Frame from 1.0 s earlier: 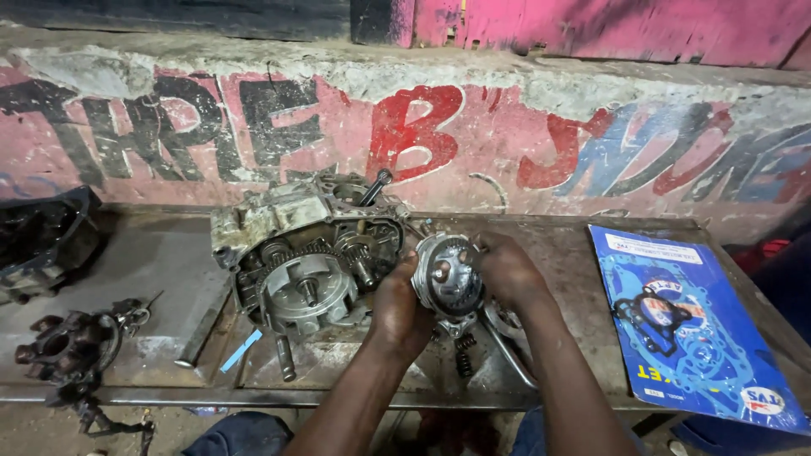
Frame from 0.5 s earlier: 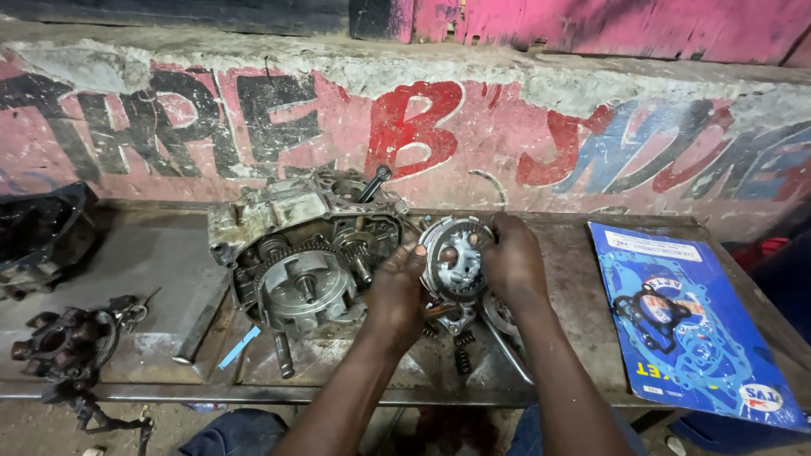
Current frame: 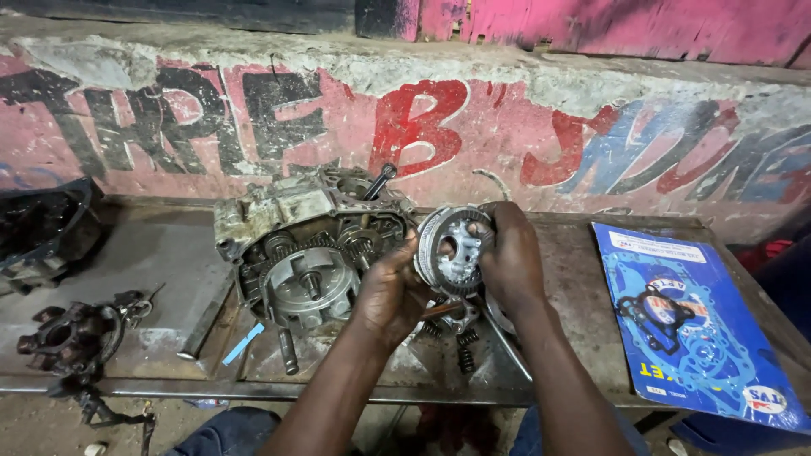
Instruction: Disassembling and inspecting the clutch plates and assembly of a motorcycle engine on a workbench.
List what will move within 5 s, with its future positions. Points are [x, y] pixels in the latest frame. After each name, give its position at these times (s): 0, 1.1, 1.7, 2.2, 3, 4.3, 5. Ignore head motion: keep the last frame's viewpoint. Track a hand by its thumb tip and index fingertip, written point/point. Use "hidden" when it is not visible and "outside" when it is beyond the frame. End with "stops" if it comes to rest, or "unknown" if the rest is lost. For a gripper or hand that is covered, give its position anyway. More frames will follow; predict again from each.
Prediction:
stack of clutch plate rings: [457, 251] [454, 261] [522, 219] [536, 233] [531, 221] [466, 244] [416, 269]
silver splined clutch hub: [502, 310] [502, 310] [502, 310] [502, 310] [468, 270] [434, 276] [410, 259]
left hand: [418, 237]/[432, 238] [415, 234]/[439, 241] [417, 248]/[437, 250] [478, 279]/[462, 257] [418, 247]/[446, 234] [391, 245]/[418, 245] [369, 243]/[413, 234]
right hand: [478, 226]/[483, 223] [478, 236]/[471, 220] [536, 216]/[536, 209] [548, 206]/[552, 229] [570, 182]/[560, 210] [481, 219]/[485, 235] [408, 322]/[408, 282]

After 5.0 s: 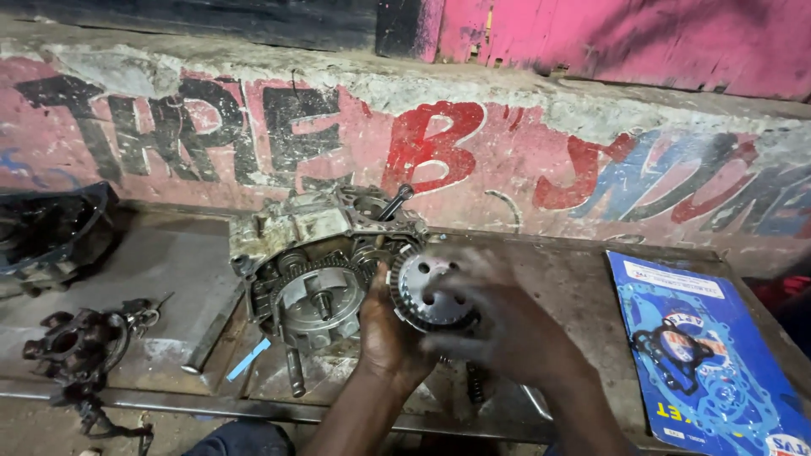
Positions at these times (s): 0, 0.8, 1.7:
stack of clutch plate rings: [431, 291] [435, 285] [452, 284]
silver splined clutch hub: [433, 288] [431, 274] [420, 263]
left hand: [384, 262]/[429, 256] [374, 255]/[419, 243] [374, 247]/[401, 233]
right hand: [422, 348]/[423, 305] [490, 281]/[475, 269] [490, 274]/[489, 274]

